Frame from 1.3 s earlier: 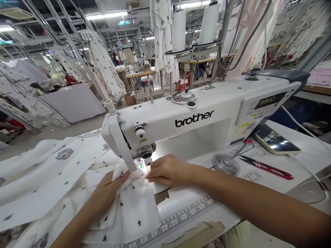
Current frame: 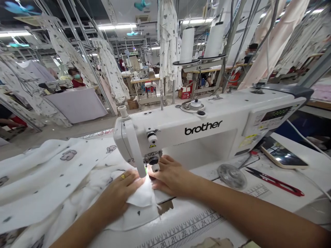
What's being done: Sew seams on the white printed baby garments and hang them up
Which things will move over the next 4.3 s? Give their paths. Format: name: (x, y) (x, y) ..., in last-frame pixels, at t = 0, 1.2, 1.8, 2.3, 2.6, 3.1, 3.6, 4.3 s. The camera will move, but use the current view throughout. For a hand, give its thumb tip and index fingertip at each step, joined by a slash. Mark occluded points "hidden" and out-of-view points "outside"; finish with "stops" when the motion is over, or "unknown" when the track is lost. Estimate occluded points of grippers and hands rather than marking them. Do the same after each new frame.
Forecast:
white printed baby garment: (65, 183) (63, 184) (63, 185) (65, 185) (58, 185) (58, 187) (53, 189) (51, 191)
left hand: (130, 189)/(146, 181) (139, 190)/(149, 184) (143, 190)/(149, 196) (144, 199)/(151, 198) (141, 191)/(149, 189) (138, 185)/(146, 184) (139, 184)/(145, 185) (137, 182)/(143, 183)
right hand: (152, 188)/(152, 179) (157, 199)/(157, 196) (156, 208)/(154, 201) (155, 198)/(151, 192) (153, 191)/(154, 189) (149, 180)/(150, 180) (148, 182)/(154, 184) (148, 179)/(151, 181)

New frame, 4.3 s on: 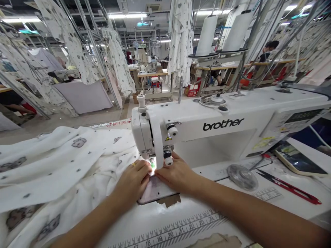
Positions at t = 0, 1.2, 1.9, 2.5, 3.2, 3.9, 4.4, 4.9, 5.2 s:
white printed baby garment: (67, 174) (74, 170) (72, 172) (73, 171) (69, 173) (79, 171) (84, 170) stops
left hand: (145, 174)/(152, 175) (148, 181)/(155, 178) (144, 173)/(152, 167) (143, 171)/(153, 168) (143, 169)/(153, 168) (143, 174)/(151, 170) (142, 174)/(150, 170) (141, 170)/(146, 167) (140, 170)/(145, 168)
right hand: (156, 171)/(159, 174) (165, 182)/(163, 181) (159, 178)/(164, 175) (159, 177)/(163, 174) (155, 177)/(162, 173) (159, 162)/(162, 168) (158, 167)/(157, 168) (160, 167)/(160, 170) (161, 168)/(159, 169)

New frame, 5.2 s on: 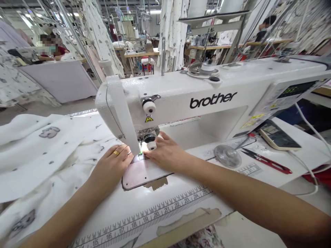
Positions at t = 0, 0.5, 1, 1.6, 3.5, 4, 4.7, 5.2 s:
white printed baby garment: (51, 162) (44, 163) (37, 165) (29, 170) hidden outside outside outside

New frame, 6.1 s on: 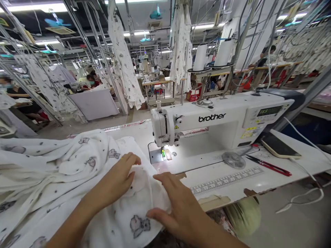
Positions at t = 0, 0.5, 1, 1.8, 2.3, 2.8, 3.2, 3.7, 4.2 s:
white printed baby garment: (78, 183) (90, 178) (99, 172) (89, 170) (87, 175) (88, 176) (92, 173) (107, 167) (114, 164)
left hand: (132, 173)/(141, 167) (132, 169)/(126, 175) (151, 172)/(152, 171) (143, 168)/(138, 170) (150, 179)/(149, 180) (151, 188)/(150, 187) (155, 194)/(156, 191) (157, 167)/(157, 169) (151, 165)/(153, 166)
right hand: (148, 211)/(152, 180) (140, 212)/(142, 221) (167, 197)/(158, 196) (150, 180)/(152, 182) (153, 182)/(156, 179) (159, 191)/(159, 190) (161, 200)/(160, 212) (166, 179)/(165, 182) (167, 176)/(166, 179)

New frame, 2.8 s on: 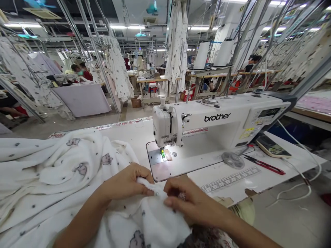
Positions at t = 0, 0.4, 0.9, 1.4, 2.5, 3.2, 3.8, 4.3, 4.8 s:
white printed baby garment: (80, 185) (85, 181) (102, 172) (111, 168) (111, 160) (120, 158) (111, 157) (120, 155) (116, 155)
left hand: (155, 195)/(154, 193) (160, 201)/(159, 197) (158, 169)/(158, 171) (151, 167)/(154, 168) (156, 150)/(154, 157) (154, 149)/(153, 153) (118, 160)/(125, 154) (156, 161)/(160, 165) (157, 156)/(159, 163)
right hand: (165, 198)/(164, 196) (168, 208)/(166, 222) (169, 182)/(166, 185) (170, 179)/(169, 181) (172, 166)/(173, 169) (172, 167)/(170, 167) (173, 177)/(175, 177) (174, 153)/(179, 160) (170, 168)/(170, 164)

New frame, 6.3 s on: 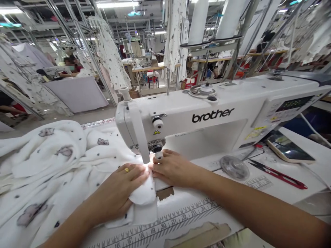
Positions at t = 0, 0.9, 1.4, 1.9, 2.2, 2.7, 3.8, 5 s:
left hand: (133, 188)/(153, 176) (128, 180)/(150, 170) (139, 187)/(152, 187) (141, 181)/(152, 178) (139, 177)/(151, 176) (143, 175)/(147, 179) (144, 173)/(150, 174) (140, 174)/(148, 171)
right hand: (152, 174)/(153, 171) (153, 172)/(155, 168) (153, 173)/(156, 169) (155, 173)/(157, 171) (157, 177)/(158, 175) (156, 187)/(154, 183) (153, 176)/(156, 174) (153, 173)/(156, 173)

